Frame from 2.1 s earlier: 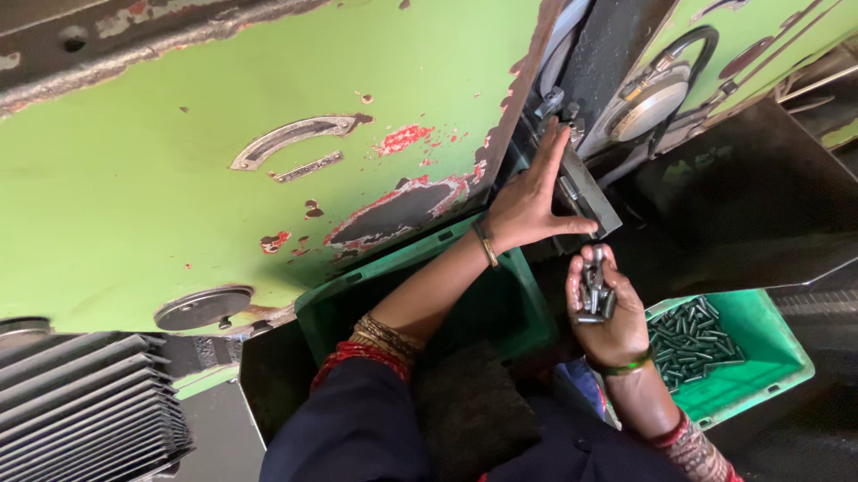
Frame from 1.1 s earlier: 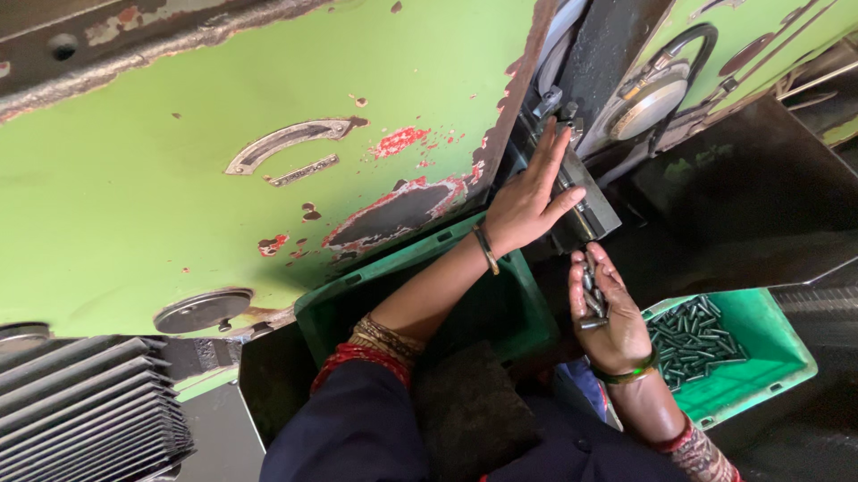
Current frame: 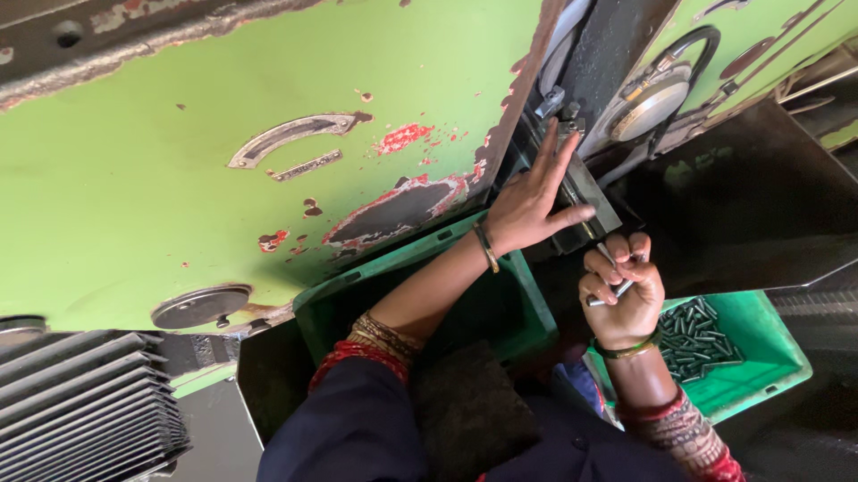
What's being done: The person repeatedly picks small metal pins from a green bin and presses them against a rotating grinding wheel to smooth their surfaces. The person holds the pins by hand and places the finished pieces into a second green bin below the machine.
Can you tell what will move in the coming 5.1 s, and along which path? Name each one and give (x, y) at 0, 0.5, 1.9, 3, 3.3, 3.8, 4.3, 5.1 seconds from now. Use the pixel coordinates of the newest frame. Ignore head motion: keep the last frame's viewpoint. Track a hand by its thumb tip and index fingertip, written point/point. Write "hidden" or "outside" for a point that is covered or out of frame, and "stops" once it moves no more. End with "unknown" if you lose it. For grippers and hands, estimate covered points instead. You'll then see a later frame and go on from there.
handful of small metal pins: (614, 277) (614, 275) (596, 287) (588, 294) (593, 276) (578, 288) (593, 280) (595, 279)
left hand: (592, 215)/(568, 130) (594, 244)/(573, 132) (591, 239)/(569, 134) (585, 198)/(573, 132) (593, 240)/(570, 134) (592, 215)/(574, 133) (594, 235)/(575, 135) (591, 202)/(580, 129)
right hand: (626, 269)/(645, 258) (614, 251)/(635, 249) (621, 254)/(592, 241) (607, 258)/(583, 264) (623, 231)/(593, 260) (601, 282)/(574, 254) (610, 253)/(605, 248) (614, 255)/(605, 246)

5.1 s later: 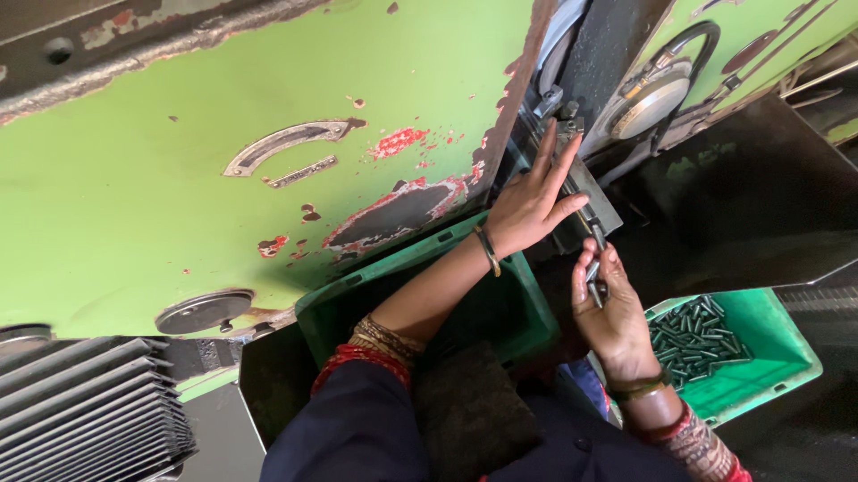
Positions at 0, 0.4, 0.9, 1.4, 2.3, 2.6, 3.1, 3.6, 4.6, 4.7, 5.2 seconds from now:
handful of small metal pins: (595, 278) (581, 286) (575, 284) (586, 282) (596, 285) (595, 287) (570, 289) (593, 278) (594, 261) (598, 262) (573, 279)
left hand: (589, 201)/(576, 128) (592, 228)/(571, 135) (583, 198)/(570, 133) (593, 237)/(569, 135) (594, 239)/(571, 131) (593, 246)/(572, 134) (593, 215)/(575, 132) (586, 203)/(570, 131) (583, 196)/(572, 132) (588, 208)/(570, 130) (590, 222)/(569, 134)
right hand: (613, 254)/(604, 245) (601, 265)/(580, 256) (588, 269)/(568, 252) (600, 262)/(594, 259) (619, 244)/(607, 246) (619, 248)/(610, 250) (592, 273)/(572, 266) (608, 262)/(600, 247) (607, 264)/(600, 246) (609, 255)/(604, 243) (589, 278)/(585, 264)

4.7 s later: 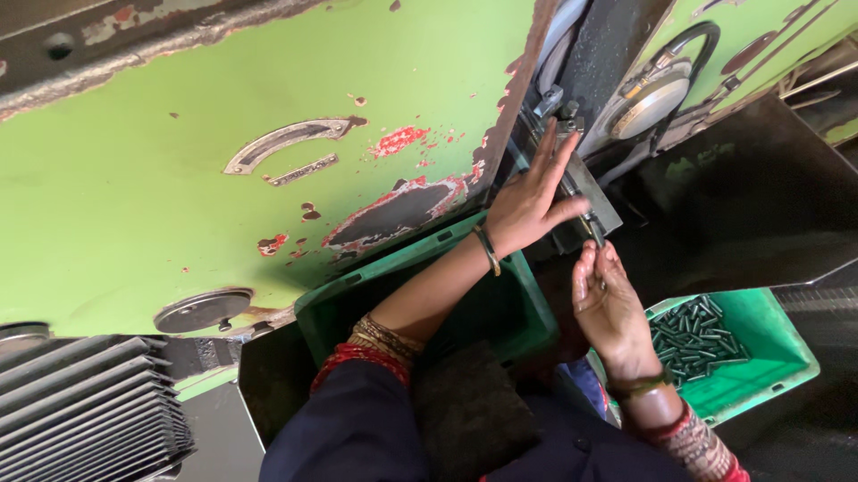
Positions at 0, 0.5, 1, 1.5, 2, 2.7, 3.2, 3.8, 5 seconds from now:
handful of small metal pins: (598, 261) (574, 278) (597, 230) hidden hidden hidden hidden hidden hidden
left hand: (589, 207)/(570, 129) (590, 221)/(569, 133) (582, 195)/(573, 132) (592, 243)/(572, 133) (585, 222)/(558, 127) (573, 198)/(561, 132) (568, 184)/(567, 134) (557, 164)/(563, 131) (568, 183)/(557, 130)
right hand: (609, 254)/(604, 243) (589, 278)/(586, 263) (610, 249)/(607, 246) (667, 286)/(660, 275) (615, 349)/(662, 304) (619, 348)/(630, 320) (601, 350)/(623, 316) (605, 346)/(635, 322) (625, 334)/(638, 328)

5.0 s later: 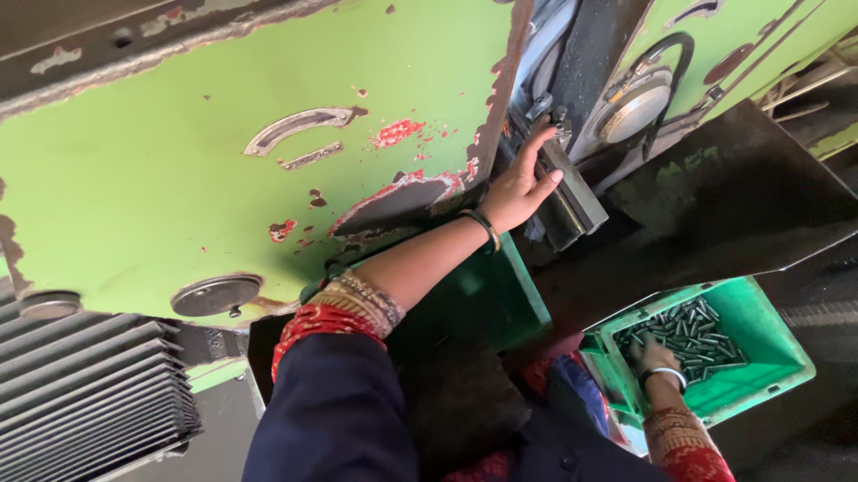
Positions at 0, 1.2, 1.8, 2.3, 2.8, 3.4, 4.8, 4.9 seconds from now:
handful of small metal pins: (643, 345) (678, 345) (589, 252) (596, 249) (580, 265) (609, 259) (602, 258) (599, 254)
left hand: (561, 173)/(551, 125) (561, 184)/(547, 130) (574, 229)/(549, 117) (576, 216)/(549, 110) (573, 188)/(548, 113) (571, 181)/(551, 115) (578, 194)/(551, 115) (579, 227)/(551, 120)
right hand: (625, 333)/(639, 328) (712, 324)/(699, 340) (615, 228)/(604, 234) (622, 225)/(609, 230) (600, 232)/(585, 243) (632, 231)/(622, 239) (623, 240)/(633, 230) (617, 237)/(631, 229)

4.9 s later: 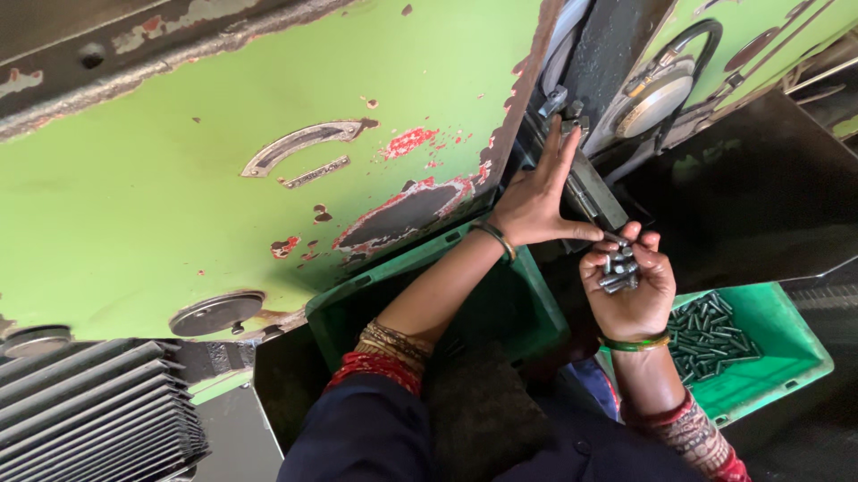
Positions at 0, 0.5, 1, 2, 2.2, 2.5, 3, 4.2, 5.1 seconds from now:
handful of small metal pins: (619, 268) (610, 271) (608, 284) (605, 291) (602, 285) (599, 276) (588, 293) (599, 287) (588, 287)
left hand: (596, 238)/(568, 127) (597, 242)/(572, 128) (595, 227)/(568, 128) (584, 193)/(574, 130) (596, 223)/(571, 129) (599, 228)/(573, 126) (593, 198)/(578, 127) (589, 198)/(574, 132) (594, 204)/(571, 128)
right hand: (638, 251)/(653, 242) (622, 249)/(641, 250) (623, 261)/(617, 256) (623, 270)/(605, 249) (618, 261)/(603, 242) (619, 245)/(607, 246) (594, 276)/(582, 252) (615, 264)/(596, 248) (606, 269)/(589, 250)

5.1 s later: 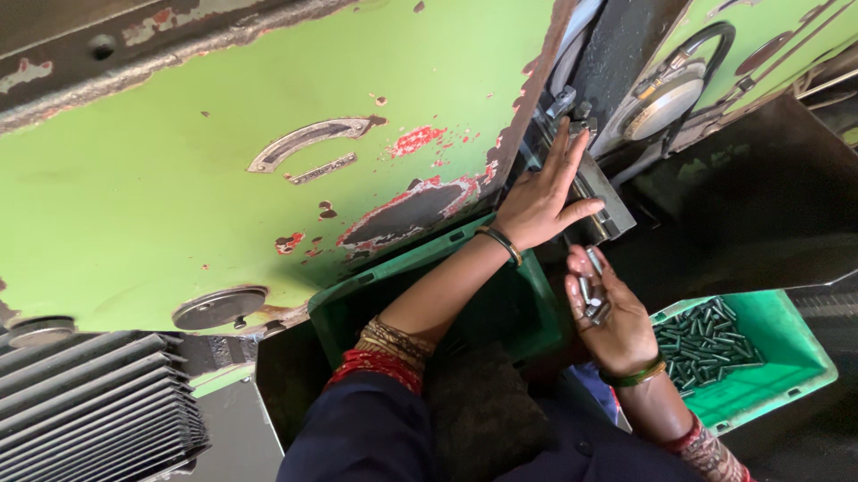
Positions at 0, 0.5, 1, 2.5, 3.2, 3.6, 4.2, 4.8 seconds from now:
handful of small metal pins: (593, 288) (593, 284) (596, 278) (575, 281) (598, 273) (577, 271) hidden hidden
left hand: (601, 205)/(579, 128) (605, 234)/(581, 131) (598, 202)/(578, 129) (603, 227)/(577, 128) (599, 230)/(577, 133) (601, 208)/(583, 129) (605, 241)/(585, 132) (604, 222)/(588, 131)
right hand: (611, 270)/(594, 251) (614, 257)/(603, 260) (613, 267)/(601, 250) (595, 283)/(581, 258) (619, 243)/(611, 240) (595, 274)/(574, 252) (615, 242)/(617, 240) (664, 331)/(684, 321)

